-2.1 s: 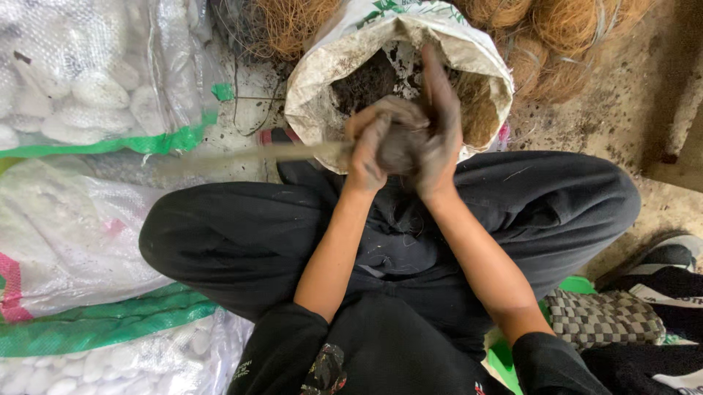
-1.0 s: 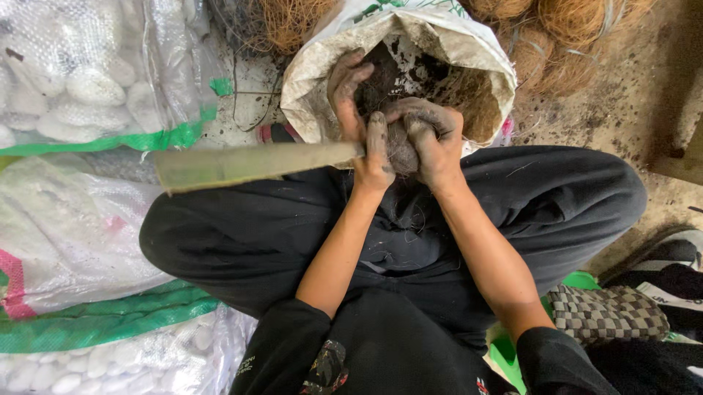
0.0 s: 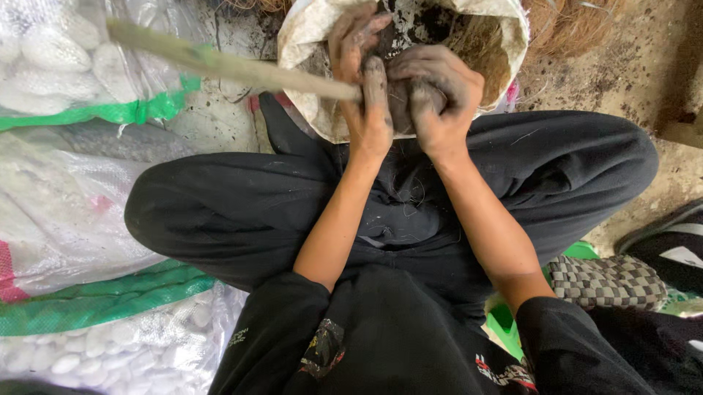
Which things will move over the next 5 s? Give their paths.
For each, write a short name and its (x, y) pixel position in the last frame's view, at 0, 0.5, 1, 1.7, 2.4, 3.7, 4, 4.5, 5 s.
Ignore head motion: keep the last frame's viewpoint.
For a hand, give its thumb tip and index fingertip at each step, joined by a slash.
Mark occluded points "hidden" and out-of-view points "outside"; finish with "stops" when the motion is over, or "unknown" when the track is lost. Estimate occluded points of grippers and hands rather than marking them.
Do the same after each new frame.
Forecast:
snake plant with soil root ball: (398, 101) (409, 105) (404, 103) (400, 111) (399, 116) (350, 82) (353, 81) (384, 76) (395, 71)
small clump of fibrous soil: hidden hidden hidden hidden hidden hidden (406, 75) (456, 65) (425, 78)
left hand: (373, 66)/(381, 25) (389, 78)/(410, 51) (380, 68)/(399, 41) (377, 73)/(392, 32) (385, 79)/(357, 36) (323, 44)/(320, 23) (316, 45)/(309, 24) (347, 65)/(375, 26) (408, 72)/(403, 39)
right hand: (411, 88)/(398, 71) (469, 85)/(430, 5) (417, 116)/(401, 72) (412, 98)/(407, 85) (410, 95)/(387, 80) (374, 94)/(385, 78) (388, 94)/(387, 72) (441, 90)/(448, 69) (412, 117)/(416, 59)

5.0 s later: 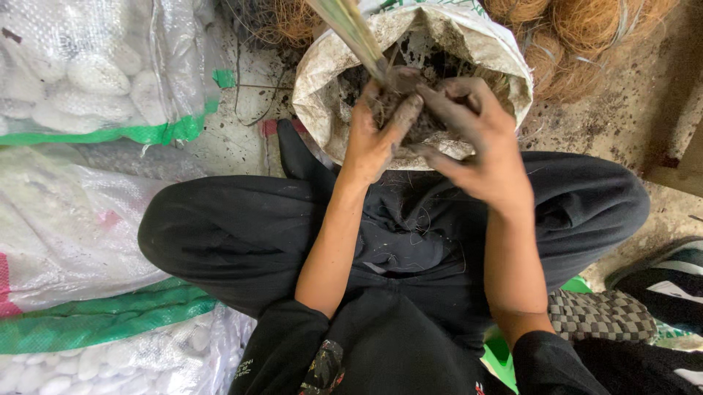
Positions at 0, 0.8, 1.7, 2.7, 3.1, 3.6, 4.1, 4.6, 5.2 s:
snake plant with soil root ball: (404, 105) (415, 112) (417, 109) (415, 116) (425, 113) (423, 107) (406, 120) (402, 125) (410, 141)
left hand: (415, 107)/(411, 76) (398, 107)/(411, 97) (413, 119)/(420, 105) (344, 106)/(382, 69) (413, 114)/(410, 64) (406, 107)/(408, 70) (393, 99)/(396, 90) (399, 101)/(401, 81) (403, 105)/(364, 66)
right hand: (419, 149)/(426, 97) (426, 122)/(419, 69) (412, 136)/(419, 64) (487, 98)/(438, 50) (489, 89)/(459, 50) (414, 127)/(427, 59) (383, 156)/(403, 78) (423, 105)/(404, 81) (418, 126)/(398, 108)

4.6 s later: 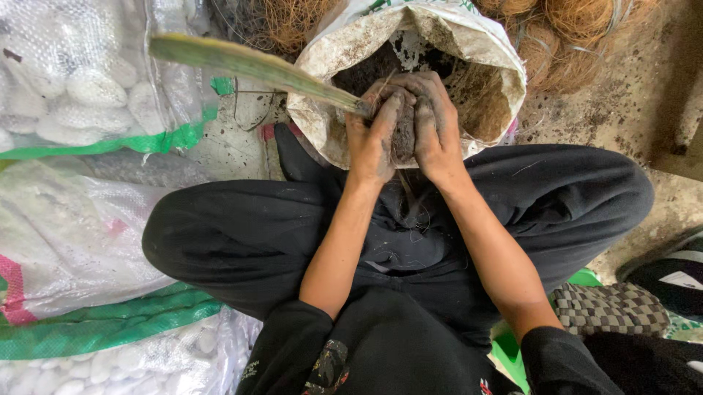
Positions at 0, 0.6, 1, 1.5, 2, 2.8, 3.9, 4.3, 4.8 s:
snake plant with soil root ball: (400, 123) (408, 139) (418, 135) (406, 128) (393, 103) (405, 129) (405, 125) (403, 138) (408, 143)
left hand: (396, 99)/(397, 79) (399, 103)/(359, 67) (425, 108)/(424, 98) (395, 93)/(402, 96) (366, 90)/(377, 74) (378, 100)/(385, 81) (374, 98)/(384, 85) (393, 108)/(407, 106) (400, 114)/(370, 70)
right hand: (418, 103)/(400, 79) (416, 123)/(395, 107) (477, 109)/(454, 50) (426, 102)/(410, 73) (409, 133)/(415, 71) (454, 137)/(425, 59) (392, 122)/(404, 67) (422, 107)/(415, 60) (420, 112)/(402, 109)

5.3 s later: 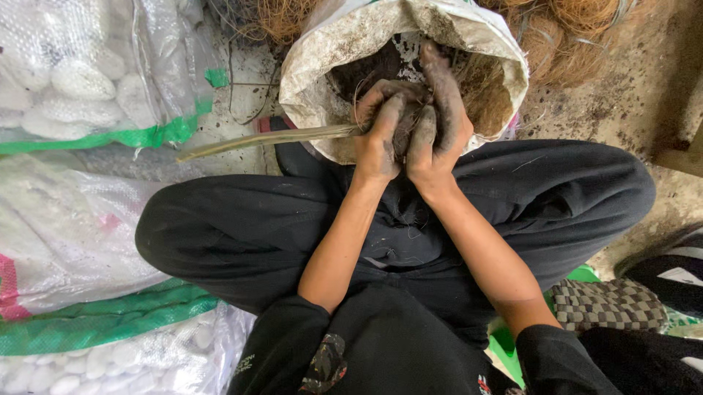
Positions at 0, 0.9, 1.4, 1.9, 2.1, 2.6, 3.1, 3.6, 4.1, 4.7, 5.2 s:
left hand: (399, 104)/(412, 99) (373, 90)/(385, 71) (397, 113)/(399, 76) (375, 95)/(396, 88) (397, 100)/(417, 103) (385, 105)/(384, 66) (415, 114)/(420, 103) (387, 108)/(391, 87) (382, 100)/(391, 63) (405, 116)/(403, 73) (365, 90)/(395, 79)
right hand: (431, 111)/(427, 61) (414, 123)/(394, 90) (437, 102)/(405, 88) (402, 137)/(399, 97) (460, 121)/(432, 60) (423, 112)/(405, 95) (461, 115)/(437, 51) (402, 135)/(416, 58) (414, 121)/(404, 110) (433, 109)/(401, 83) (391, 132)/(384, 96)

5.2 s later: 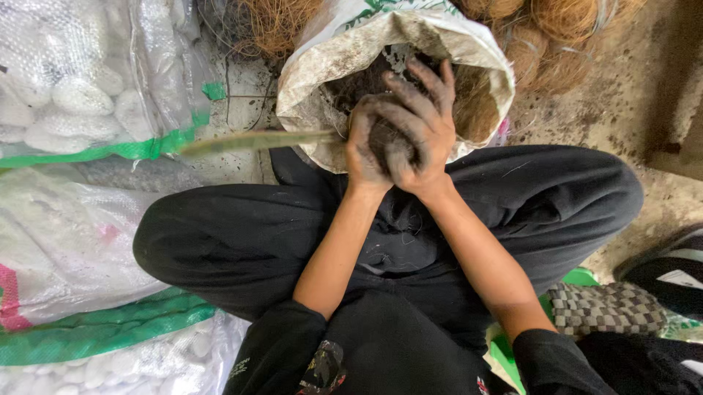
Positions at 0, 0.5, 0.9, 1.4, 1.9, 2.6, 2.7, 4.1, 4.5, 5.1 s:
snake plant with soil root ball: (389, 140) (402, 150) (389, 140) (398, 149) (392, 146) (353, 133) (338, 132) (344, 153) (365, 161) (365, 155)
large clump of dark soil: hidden hidden hidden hidden hidden hidden hidden (384, 96) (398, 101) (388, 86)
left hand: (359, 100)/(388, 89) (392, 122)/(380, 86) (369, 113)/(392, 99) (386, 122)/(369, 79) (367, 116)/(395, 112) (318, 140)/(343, 90) (299, 109)/(328, 95) (365, 104)/(333, 77) (397, 130)/(378, 96) (375, 112)/(349, 76)
right hand: (384, 140)/(376, 106) (410, 113)/(387, 106) (393, 152)/(391, 101) (411, 125)/(393, 116) (421, 140)/(398, 77) (410, 95)/(396, 75) (386, 93)/(393, 66) (392, 104)/(432, 75) (403, 128)/(419, 65) (392, 104)/(429, 59)

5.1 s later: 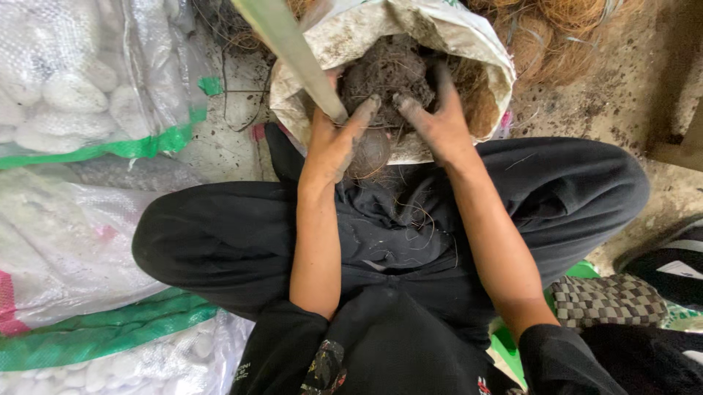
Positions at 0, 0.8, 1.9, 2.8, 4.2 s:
snake plant with soil root ball: (365, 150) (372, 158) (358, 147) (374, 148) (375, 138)
large clump of dark soil: (388, 79) (401, 91) (414, 87) (409, 106) (402, 95)
left hand: (375, 106)/(348, 70) (362, 97)/(355, 73) (371, 100)/(337, 77) (384, 105)/(382, 92) (378, 94)/(360, 73)
right hand: (392, 98)/(429, 51) (412, 107)/(429, 54) (422, 96)/(435, 95) (425, 124)/(427, 88) (433, 89)/(427, 73)

